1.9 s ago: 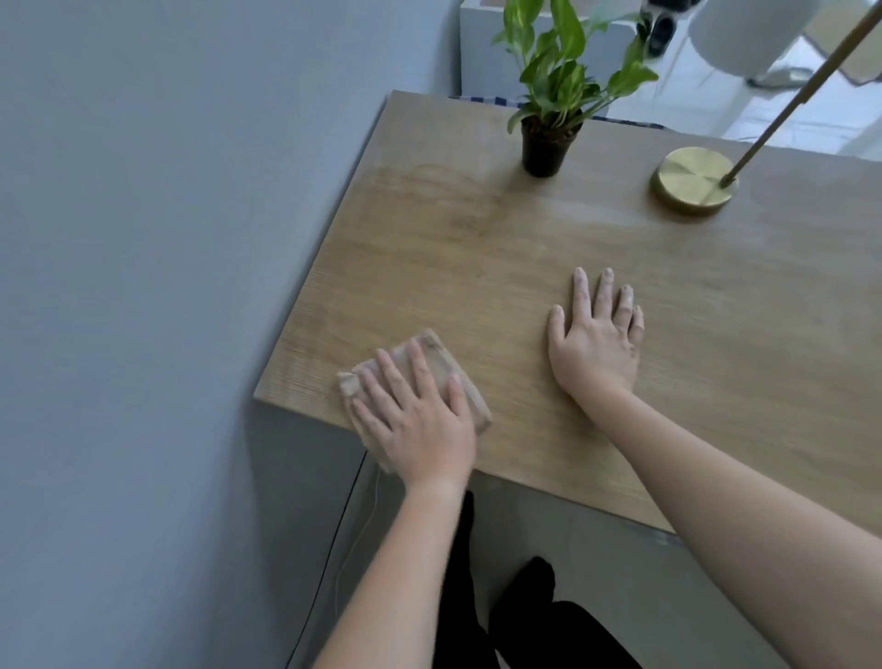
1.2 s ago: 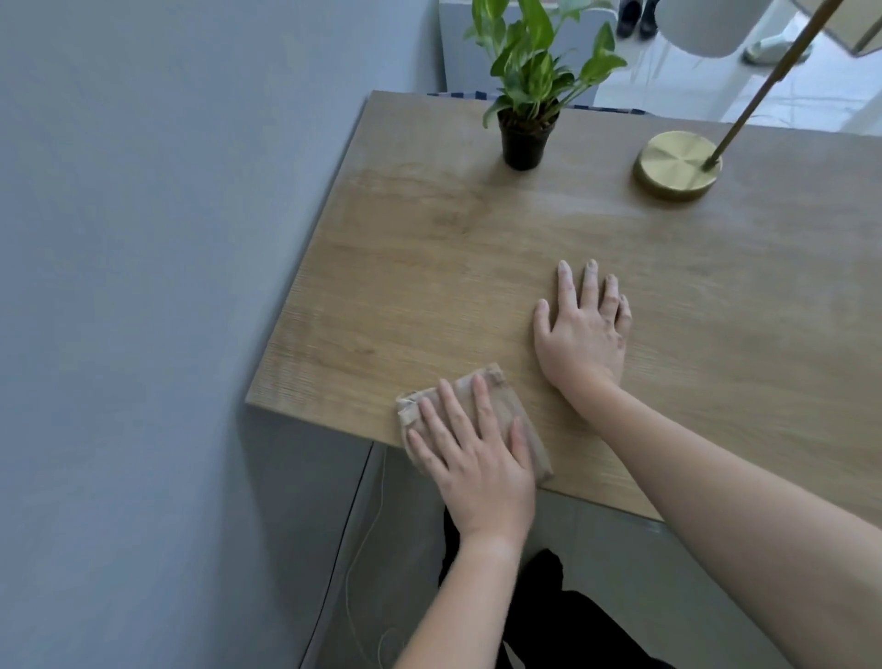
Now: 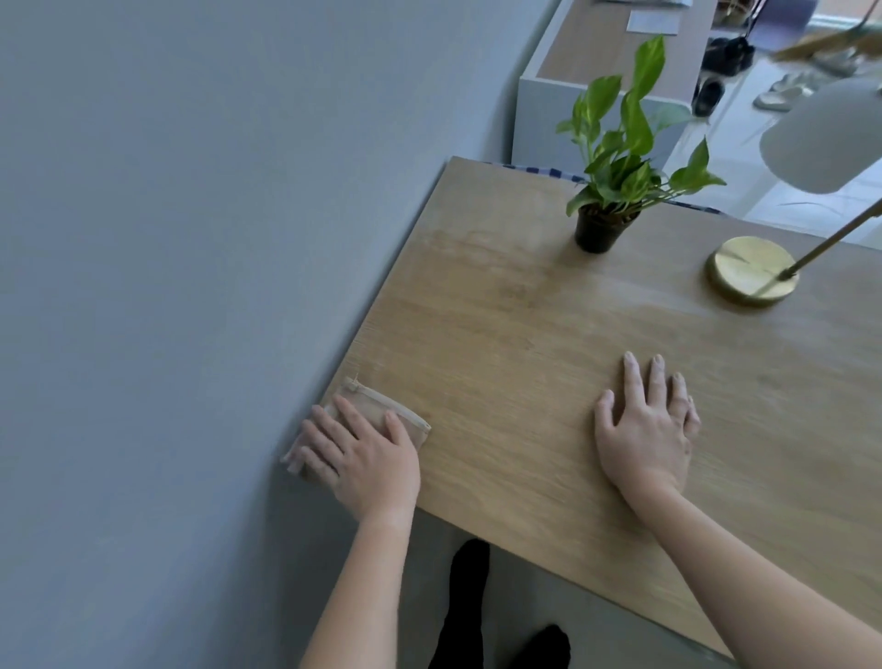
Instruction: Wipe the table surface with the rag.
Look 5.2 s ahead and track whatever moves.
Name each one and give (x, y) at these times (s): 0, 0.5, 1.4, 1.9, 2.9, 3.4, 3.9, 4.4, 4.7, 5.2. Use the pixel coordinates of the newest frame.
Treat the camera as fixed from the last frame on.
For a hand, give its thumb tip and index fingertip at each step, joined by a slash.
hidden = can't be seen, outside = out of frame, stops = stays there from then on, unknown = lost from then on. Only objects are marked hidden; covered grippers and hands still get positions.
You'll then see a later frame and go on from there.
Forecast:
beige cloth rag: (358, 433) (353, 412) (373, 416) (382, 364) (389, 338) (526, 331) (446, 441) (511, 437) (583, 459) (584, 428)
left hand: (384, 416)/(335, 405) (378, 392)/(345, 362) (404, 396)/(366, 362) (402, 345)/(368, 317) (413, 322)/(385, 290) (562, 333)/(556, 289) (479, 465)/(492, 409) (550, 465)/(566, 410) (629, 492)/(646, 436) (632, 458)/(644, 402)
right hand: (612, 393)/(637, 357) (609, 393)/(633, 356) (610, 390)/(631, 354) (610, 392)/(631, 355) (609, 393)/(631, 357) (615, 395)/(632, 360) (615, 396)/(632, 364) (708, 464)/(734, 431) (749, 500)/(779, 470) (751, 507)/(782, 476)

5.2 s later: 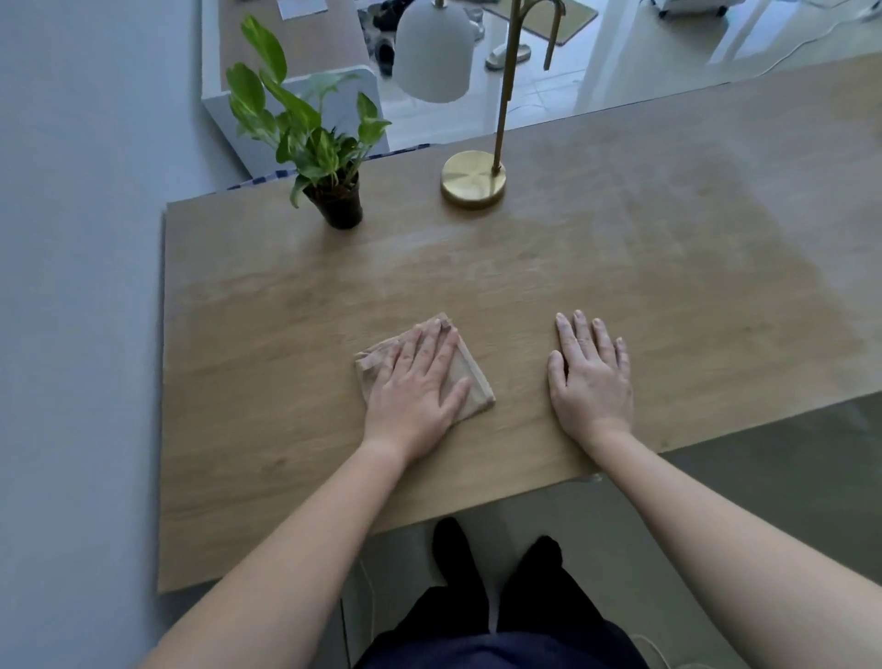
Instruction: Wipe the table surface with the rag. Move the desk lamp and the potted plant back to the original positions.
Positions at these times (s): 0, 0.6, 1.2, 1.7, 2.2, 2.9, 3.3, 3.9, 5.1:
beige cloth rag: (425, 378) (489, 438) stops
brass desk lamp with white shade: (496, 103) (496, 103) (496, 103) (496, 103) (502, 81) (537, 141) (580, 205) (579, 217) (571, 224)
left hand: (464, 377)/(449, 328) (532, 451)/(528, 392) (482, 372)/(489, 364) (423, 104)/(413, 85) outside (485, 46)/(482, 30) (535, 122)/(537, 102) (516, 115)/(501, 105) (262, 155)/(296, 167)
right hand: (560, 356)/(567, 319) (560, 357)/(567, 321) (559, 356)/(564, 321) (541, 220)/(547, 203) (495, 137)/(493, 142) (526, 197)/(530, 214) (557, 249)/(557, 266) (565, 270)/(580, 281) (367, 165)/(352, 168)

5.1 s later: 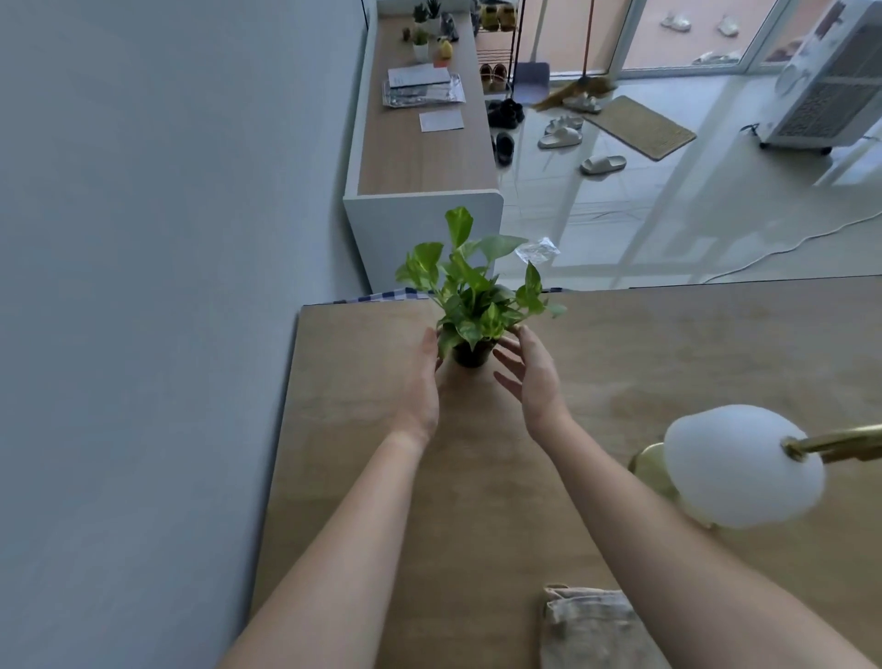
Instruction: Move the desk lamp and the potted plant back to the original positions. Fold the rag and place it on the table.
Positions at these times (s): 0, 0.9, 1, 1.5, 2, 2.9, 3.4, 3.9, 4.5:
beige cloth rag: (599, 637) (599, 637) (599, 637) (599, 637) (599, 637) (607, 662) (605, 668) outside (804, 639)
green plant in black pot: (473, 306) (472, 347) (476, 360) (488, 410) (493, 447) stops
left hand: (434, 323)/(452, 322) (420, 377)/(446, 368) (427, 396)/(451, 382) (447, 457)/(459, 428) (460, 495)/(471, 478) (575, 631)/(554, 593) (591, 641)/(590, 617) outside (780, 613)/(777, 584)
right hand: (522, 330)/(502, 325) (530, 378)/(504, 369) (541, 392)/(509, 382) (558, 446)/(525, 438) (561, 474)/(534, 474) (655, 631)/(658, 613) (666, 637)/(665, 628) outside (878, 602)/(871, 590)

